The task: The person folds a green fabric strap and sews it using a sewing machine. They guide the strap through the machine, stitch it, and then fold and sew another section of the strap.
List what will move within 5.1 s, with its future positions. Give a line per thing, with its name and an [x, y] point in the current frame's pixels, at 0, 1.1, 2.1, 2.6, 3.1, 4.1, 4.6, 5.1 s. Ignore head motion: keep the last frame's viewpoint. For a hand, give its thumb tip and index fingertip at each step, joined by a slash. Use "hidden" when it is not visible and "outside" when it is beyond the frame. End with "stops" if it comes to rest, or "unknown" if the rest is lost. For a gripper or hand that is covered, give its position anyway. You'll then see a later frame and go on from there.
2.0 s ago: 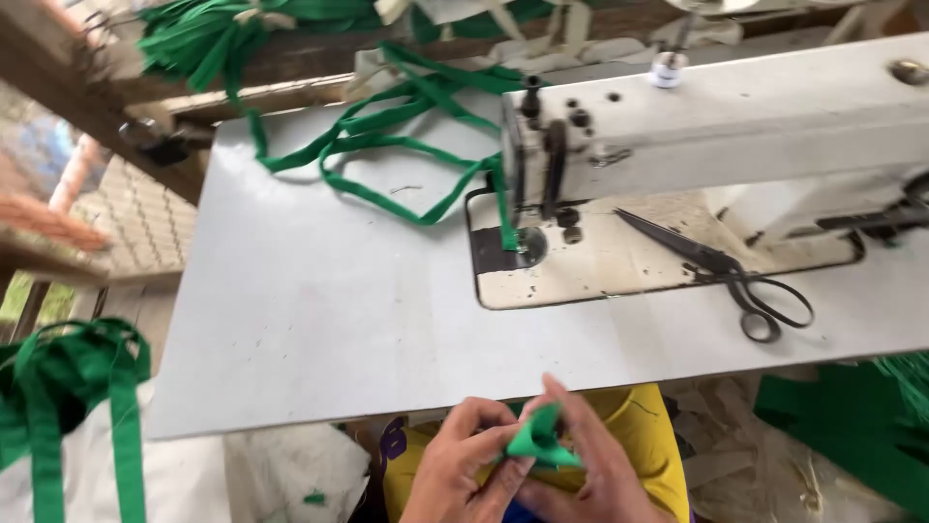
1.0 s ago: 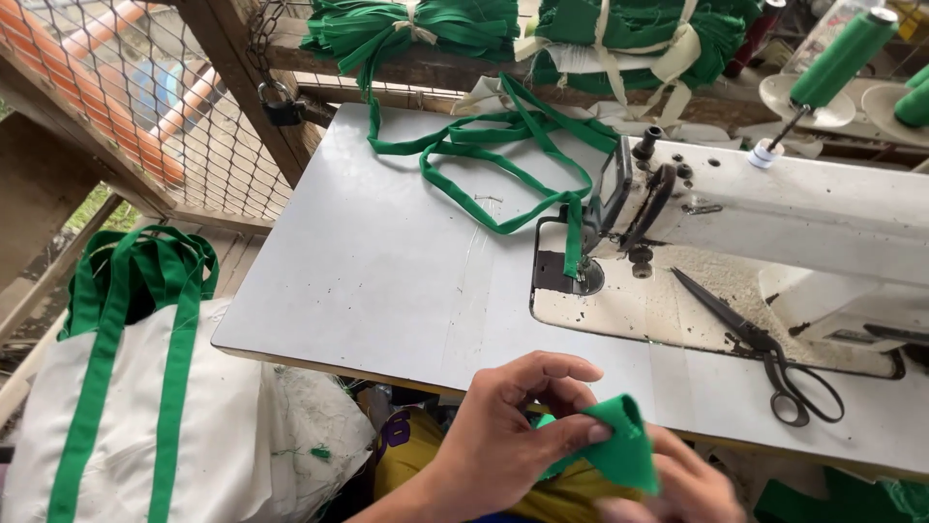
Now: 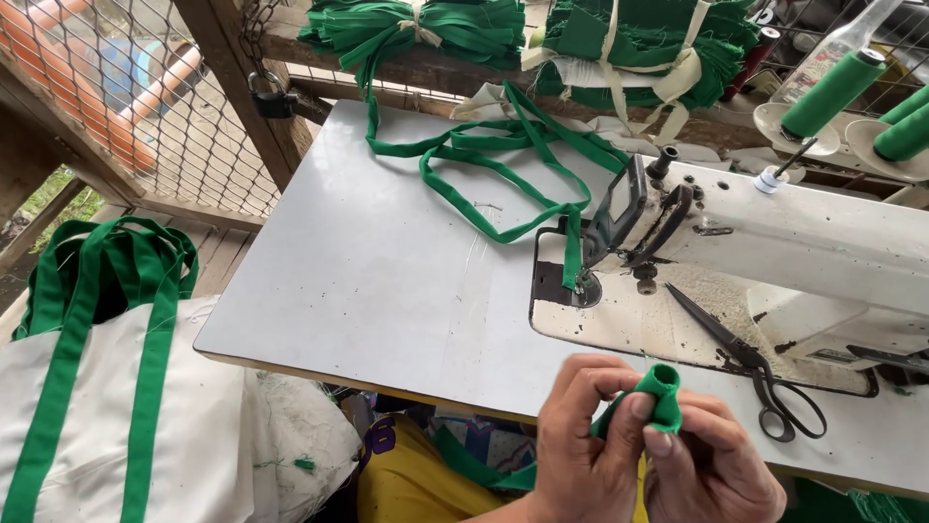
green fabric strap: [656, 400] [677, 367] [700, 381] [697, 359] [680, 349] [646, 334] [628, 391] [623, 360]
left hand: [640, 394]/[642, 386] [680, 357]/[684, 354] [699, 394]/[705, 378] [694, 364]/[697, 357] [666, 352]/[679, 342] [640, 340]/[644, 359] [640, 408]/[614, 309] [636, 335]/[633, 333]
right hand: [653, 421]/[667, 412] [691, 362]/[693, 364] [700, 397]/[708, 379] [707, 354]/[717, 378] [682, 348]/[690, 364] [644, 338]/[655, 356] [653, 394]/[654, 382] [600, 386]/[629, 373]

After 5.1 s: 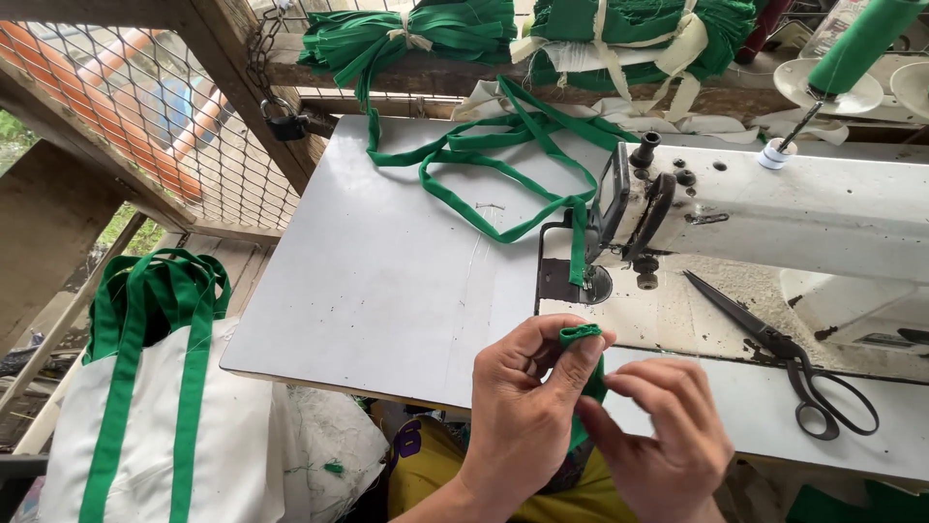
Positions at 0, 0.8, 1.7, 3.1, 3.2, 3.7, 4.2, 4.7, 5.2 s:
green fabric strap: [588, 370] [593, 412] [580, 423] [561, 392] [563, 389] [573, 397] [576, 392] stops
left hand: [600, 343]/[600, 341] [618, 360]/[621, 357] [566, 335]/[587, 333] [580, 318]/[582, 319] [584, 316]/[587, 314] [587, 312]/[585, 302] [586, 312]/[567, 308] [580, 311]/[566, 319] [581, 314]/[587, 304]
right hand: [577, 395]/[608, 380] [600, 396]/[601, 384] [584, 396]/[579, 390] [582, 385]/[570, 371] [581, 385]/[568, 370] [590, 350]/[578, 340] [588, 350]/[577, 337] [598, 346]/[583, 347] [589, 341]/[582, 340]

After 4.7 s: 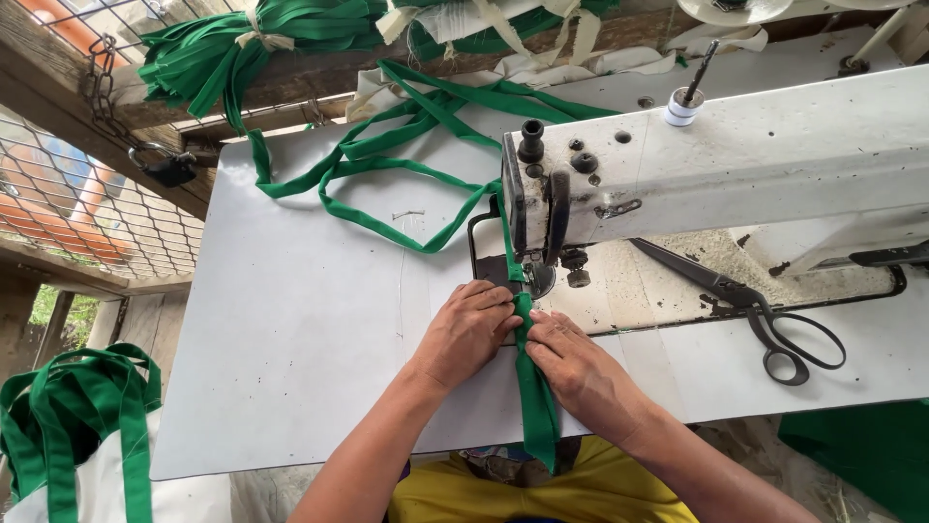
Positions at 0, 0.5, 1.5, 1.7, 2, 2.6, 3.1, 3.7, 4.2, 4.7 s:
green fabric strap: [537, 400] [538, 400] [536, 390] [533, 382] [536, 389] [539, 389] [542, 390] [549, 418] [549, 419] [535, 395]
left hand: [520, 312]/[510, 321] [521, 314]/[526, 300] [525, 300]/[523, 296] [519, 296]/[519, 283] [516, 286]/[519, 274] [516, 283]/[517, 269] [519, 285]/[519, 273] [519, 283]/[522, 272] [520, 286]/[520, 274] [549, 502]/[505, 453]
right hand: [546, 346]/[530, 352] [536, 343]/[529, 343] [526, 325]/[526, 325] [525, 318]/[524, 317] [526, 311]/[526, 310] [534, 309]/[524, 303] [571, 466]/[548, 453] [556, 488]/[537, 440] [550, 507]/[543, 500] [545, 513]/[547, 511]

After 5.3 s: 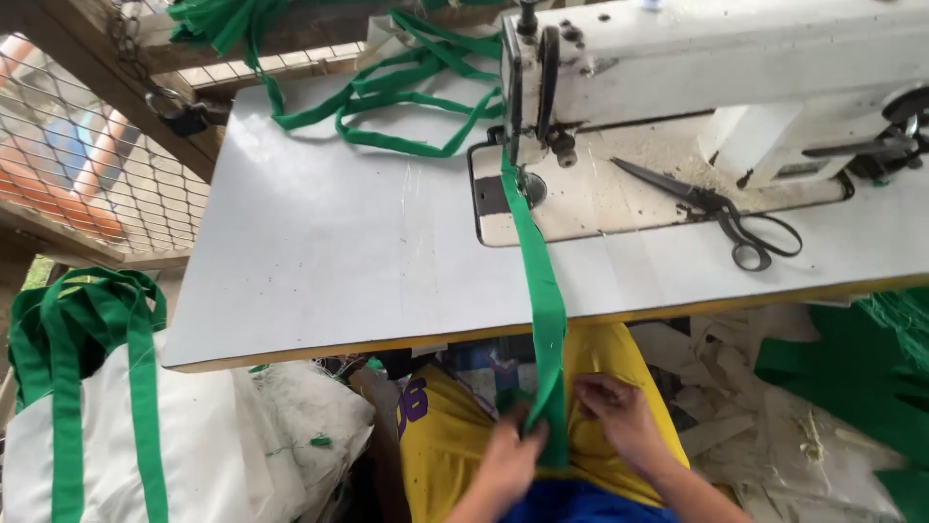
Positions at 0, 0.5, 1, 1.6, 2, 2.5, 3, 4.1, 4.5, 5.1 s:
green fabric strap: [549, 341] [560, 407] [563, 404] [557, 399] [552, 395] [544, 385] [547, 387] [535, 386] [545, 375] [554, 377]
left hand: [548, 430]/[552, 419] outside/[576, 504] [549, 515]/outside [550, 507]/[544, 509] [560, 518]/outside outside [556, 520]/outside outside [531, 347]/[512, 353] [551, 334]/[529, 345]
right hand: [576, 391]/[571, 387] [607, 508]/[602, 509] [593, 516]/outside outside outside [577, 520]/outside [577, 520]/outside outside/[546, 512] [563, 514]/[558, 510] [574, 503]/[583, 508]

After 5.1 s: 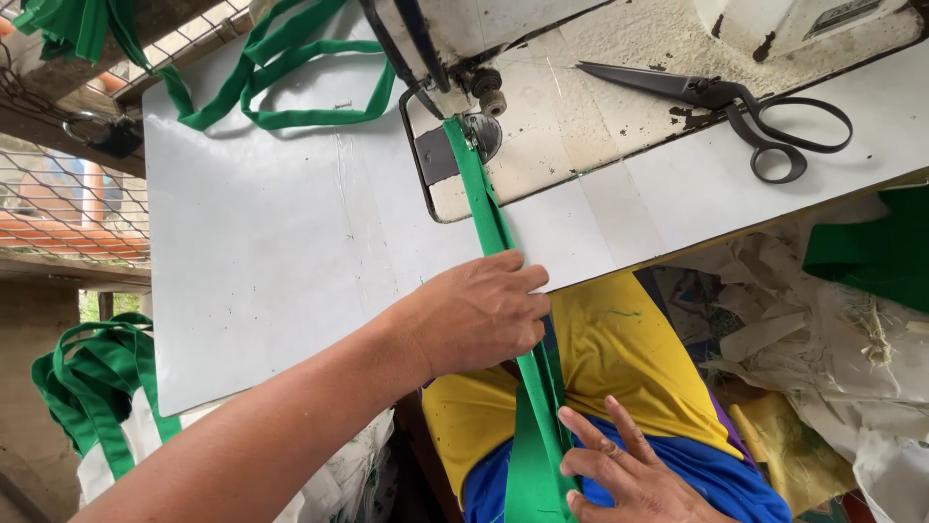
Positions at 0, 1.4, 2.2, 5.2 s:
green fabric strap: [537, 366] [545, 365] [548, 375] [520, 311]
left hand: [527, 316]/[503, 334] [528, 330]/[522, 338] [529, 342]/[515, 359] [507, 232]/[517, 203]
right hand: [576, 503]/[586, 509] [579, 485]/[590, 490] [581, 499]/[582, 490] unknown

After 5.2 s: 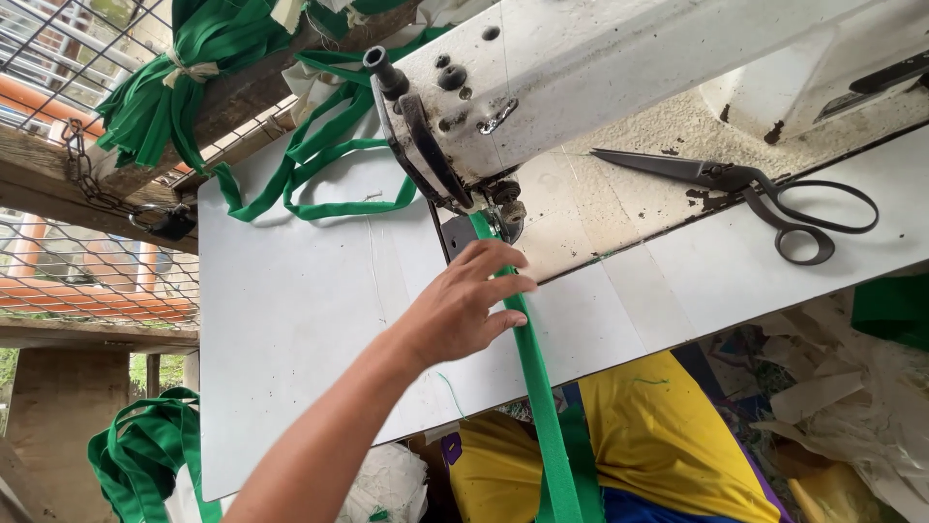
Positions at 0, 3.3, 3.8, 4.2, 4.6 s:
left hand: [525, 319]/[533, 291] [529, 335]/[532, 322] [540, 344]/[520, 306] [530, 335]/[512, 299] [514, 295]/[496, 270]

